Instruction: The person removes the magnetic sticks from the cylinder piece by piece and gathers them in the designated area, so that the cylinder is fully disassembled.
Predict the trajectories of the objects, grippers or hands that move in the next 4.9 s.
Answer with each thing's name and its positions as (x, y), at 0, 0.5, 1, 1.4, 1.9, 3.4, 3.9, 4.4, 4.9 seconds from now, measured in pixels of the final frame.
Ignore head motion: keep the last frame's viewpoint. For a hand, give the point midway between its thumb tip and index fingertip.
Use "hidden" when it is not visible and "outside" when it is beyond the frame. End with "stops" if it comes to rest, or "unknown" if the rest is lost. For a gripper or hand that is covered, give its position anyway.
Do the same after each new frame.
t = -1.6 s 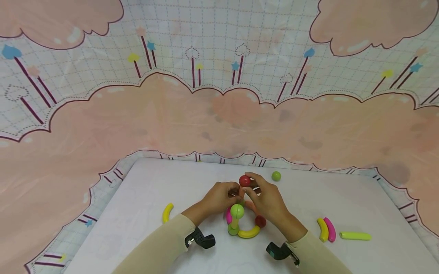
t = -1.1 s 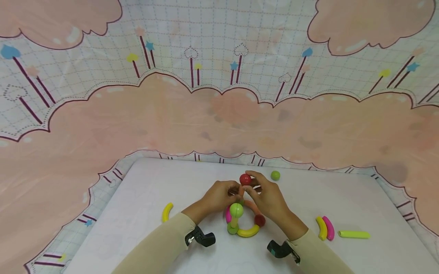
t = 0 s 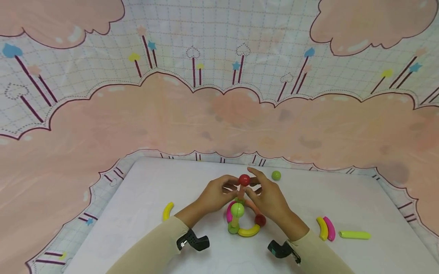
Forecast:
green ball: (237, 210) (237, 210) (237, 210) (237, 211) (237, 211) (277, 184) (288, 178) stops
left hand: (235, 187) (225, 201) (232, 215) (233, 216) stops
right hand: (241, 180) (246, 188) (233, 213) (233, 212) (233, 212) (271, 186) (283, 179) stops

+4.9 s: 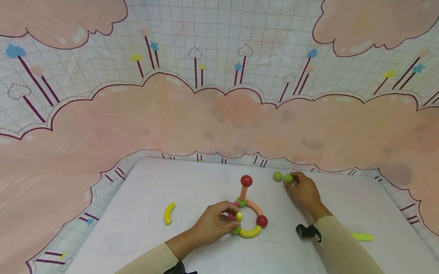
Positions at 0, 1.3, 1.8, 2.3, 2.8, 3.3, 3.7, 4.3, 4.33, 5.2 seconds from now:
red ball: (246, 180) (246, 180) (246, 180) (246, 180) (246, 181) (246, 182) (246, 182) (252, 176) (254, 175) (277, 172)
left hand: (236, 219) (229, 205) (230, 194) (238, 191) stops
right hand: (284, 179) (278, 173) (259, 175) (244, 182) (242, 183) (241, 185) (242, 184) (247, 178) (248, 177) (274, 173)

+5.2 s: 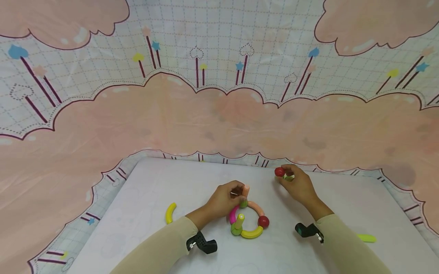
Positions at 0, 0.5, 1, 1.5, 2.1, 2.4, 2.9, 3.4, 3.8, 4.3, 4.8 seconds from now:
red ball: (279, 172) (296, 172) (303, 177) (300, 181) stops
left hand: (242, 194) (242, 194) (242, 194) (242, 194) (241, 194) (234, 192) (227, 206) (228, 217) (230, 223) (231, 227) (232, 228)
right hand: (275, 173) (292, 172) (299, 179) (296, 182) (296, 177) (293, 178) (280, 184) (258, 204) (242, 216) (233, 220) (234, 221)

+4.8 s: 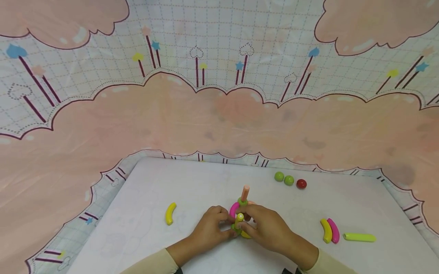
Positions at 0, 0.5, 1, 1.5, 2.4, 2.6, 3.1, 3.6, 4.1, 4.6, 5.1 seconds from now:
straight yellow stick: (239, 221) (242, 219) (244, 218) (253, 216) (270, 213) (275, 214) (286, 214) (299, 214) (311, 213) (321, 214) (331, 215)
right hand: (233, 221) (237, 217) (240, 214) (249, 212) (273, 214) (277, 214) (290, 214) (302, 213) (315, 214) (325, 215) (335, 215)

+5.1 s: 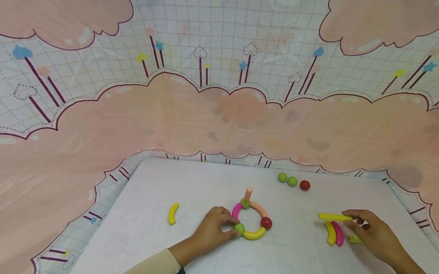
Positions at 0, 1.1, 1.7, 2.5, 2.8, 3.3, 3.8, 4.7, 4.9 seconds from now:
straight yellow stick: (335, 217) (354, 225) (358, 227) (361, 233) stops
right hand: (339, 217) (357, 225) (360, 226) (368, 232) (365, 228) (335, 209) (302, 203) (255, 193) (249, 192)

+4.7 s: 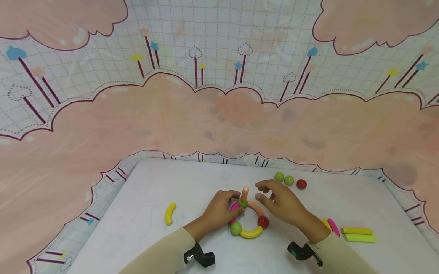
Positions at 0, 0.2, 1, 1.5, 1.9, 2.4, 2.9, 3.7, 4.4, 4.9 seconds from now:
straight peach stick: (245, 194) (245, 194) (245, 193) (247, 190) (258, 184) (265, 188) (277, 195) (304, 202) (319, 205) (329, 209)
right hand: (251, 192) (245, 191) (240, 190) (247, 183) (256, 179) (269, 187) (281, 195) (307, 202) (323, 206) (332, 208)

